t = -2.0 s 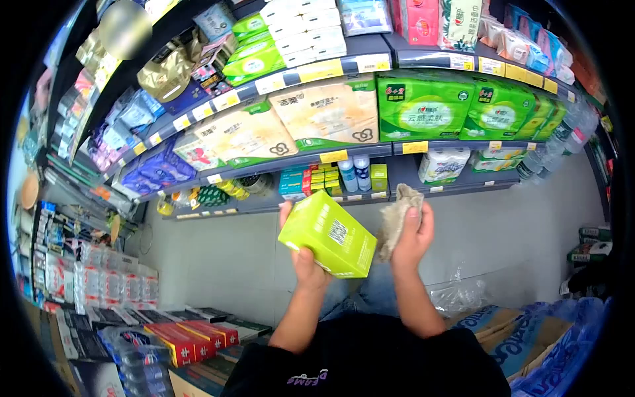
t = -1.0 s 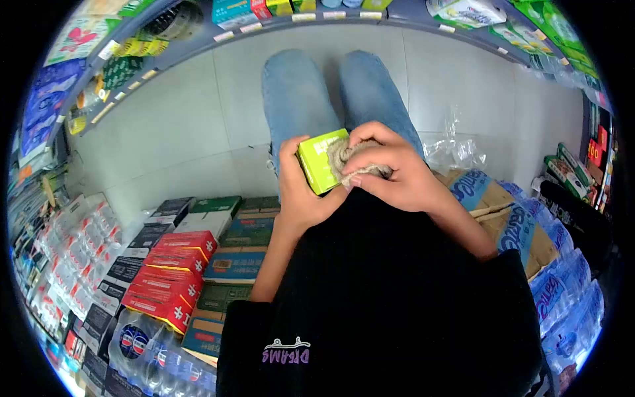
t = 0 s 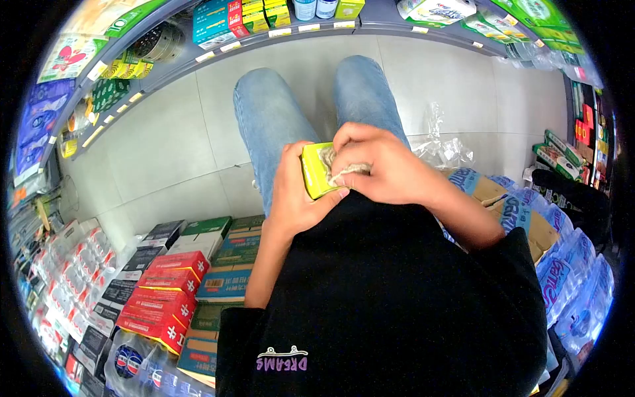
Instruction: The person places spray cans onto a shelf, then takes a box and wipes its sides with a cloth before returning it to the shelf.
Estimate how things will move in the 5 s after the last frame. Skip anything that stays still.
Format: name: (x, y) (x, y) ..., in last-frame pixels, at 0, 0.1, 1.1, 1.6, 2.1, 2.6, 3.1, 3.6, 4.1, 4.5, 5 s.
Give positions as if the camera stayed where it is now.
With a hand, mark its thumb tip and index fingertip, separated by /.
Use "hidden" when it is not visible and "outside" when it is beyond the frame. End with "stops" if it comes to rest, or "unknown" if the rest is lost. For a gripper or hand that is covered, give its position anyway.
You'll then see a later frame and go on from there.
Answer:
lime green box: (320, 170) (329, 172) (328, 174) (325, 179) (314, 185) (332, 181) (333, 174) (312, 156) (305, 111) (284, 117) (311, 123)
beige cloth: (341, 166) (344, 155) (348, 170) (377, 161) (424, 164) (485, 175) (488, 170) (461, 176) (440, 165) (425, 166) (394, 123)
left hand: (344, 188)/(314, 146) (345, 191)/(315, 148) (350, 196)/(326, 148) (337, 204)/(310, 155) (327, 211)/(292, 154) (342, 207)/(312, 149) (343, 201)/(313, 141) (315, 182)/(285, 128) (330, 144)/(260, 87) (327, 149)/(224, 79) (336, 151)/(264, 84)
right hand: (345, 174)/(341, 169) (346, 175)/(344, 171) (339, 175)/(340, 166) (374, 174)/(377, 163) (437, 103)/(419, 114) (477, 113)/(478, 98) (480, 106)/(482, 99) (468, 116)/(462, 121) (457, 121)/(438, 124) (431, 113)/(423, 123) (421, 81)/(386, 64)

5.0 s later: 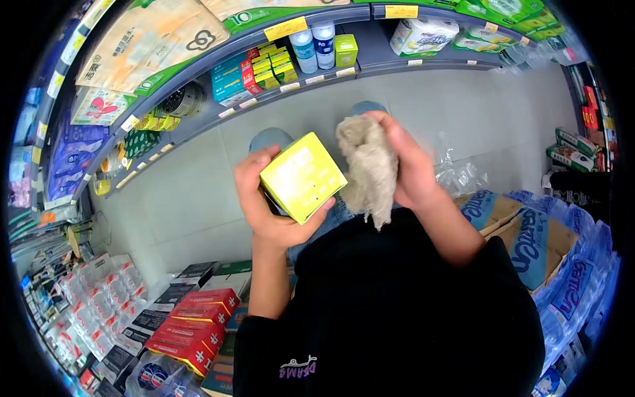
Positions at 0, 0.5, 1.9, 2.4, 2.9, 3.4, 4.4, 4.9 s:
lime green box: (303, 179) (316, 182) (289, 179) (279, 193) (312, 189) (325, 182) (364, 148) (371, 45)
beige cloth: (370, 169) (367, 170) (396, 172) (381, 181) (385, 182) (353, 187) (437, 165) (414, 50)
left hand: (327, 197)/(264, 155) (339, 197)/(291, 158) (256, 155)/(304, 129) (253, 176)/(292, 144) (271, 187)/(308, 170) (282, 177)/(315, 163) (306, 165)/(308, 162) (252, 138)/(244, 130)
right hand: (385, 129)/(359, 120) (358, 146)/(360, 127) (387, 158)/(400, 151) (374, 168)/(388, 170) (374, 171)/(386, 164) (342, 194)/(349, 185) (403, 156)/(390, 111) (376, 46)/(380, 29)

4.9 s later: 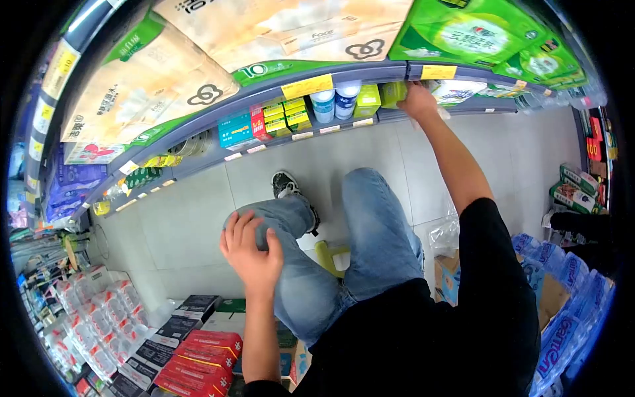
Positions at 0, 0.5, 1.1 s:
lime green box: (393, 94) (387, 98) (380, 96)
left hand: (269, 231)/(260, 221) (287, 219)/(280, 208) (284, 249)/(291, 249)
right hand: (402, 104)/(407, 83) (395, 109)/(400, 89) (405, 302)/(403, 294)

